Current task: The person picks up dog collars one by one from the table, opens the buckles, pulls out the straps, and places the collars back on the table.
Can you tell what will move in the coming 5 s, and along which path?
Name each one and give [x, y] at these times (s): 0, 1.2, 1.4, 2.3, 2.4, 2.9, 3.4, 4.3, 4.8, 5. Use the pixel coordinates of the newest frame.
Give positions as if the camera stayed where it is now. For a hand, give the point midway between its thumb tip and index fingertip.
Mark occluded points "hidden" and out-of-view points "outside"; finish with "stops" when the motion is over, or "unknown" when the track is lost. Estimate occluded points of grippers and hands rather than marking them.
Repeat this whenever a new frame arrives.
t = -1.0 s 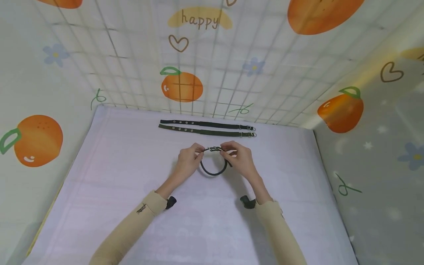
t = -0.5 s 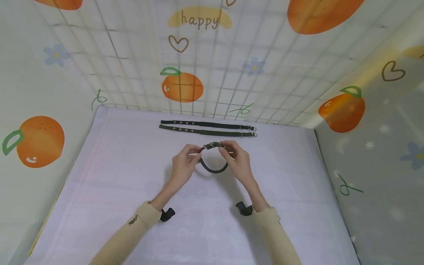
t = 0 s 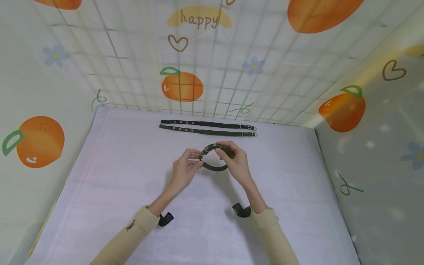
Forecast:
dark green dog collar: [216, 169] [211, 179] [211, 179] [208, 178] [208, 178] [210, 177] [210, 177] [204, 185] stops
left hand: [216, 156] [216, 146] [218, 146] [212, 141] [210, 141] [220, 145] [214, 143] [215, 150] stops
right hand: [230, 147] [224, 150] [223, 150] [222, 149] [223, 148] [226, 148] [226, 149] [219, 156] stops

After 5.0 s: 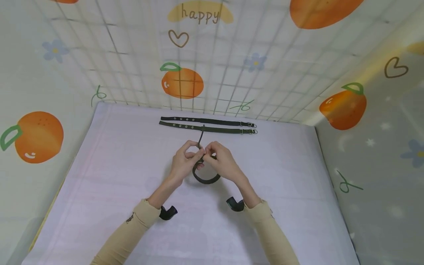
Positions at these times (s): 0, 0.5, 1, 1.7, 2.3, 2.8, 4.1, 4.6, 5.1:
dark green dog collar: [205, 182] [204, 177] [205, 175] [205, 173] [206, 174] [207, 176] [207, 159] [207, 137] [208, 136]
left hand: [217, 148] [216, 146] [218, 150] [214, 154] [215, 152] [216, 151] [189, 133] [179, 129] [178, 127]
right hand: [219, 153] [221, 150] [222, 151] [227, 149] [231, 147] [231, 147] [257, 134] [268, 131] [268, 135]

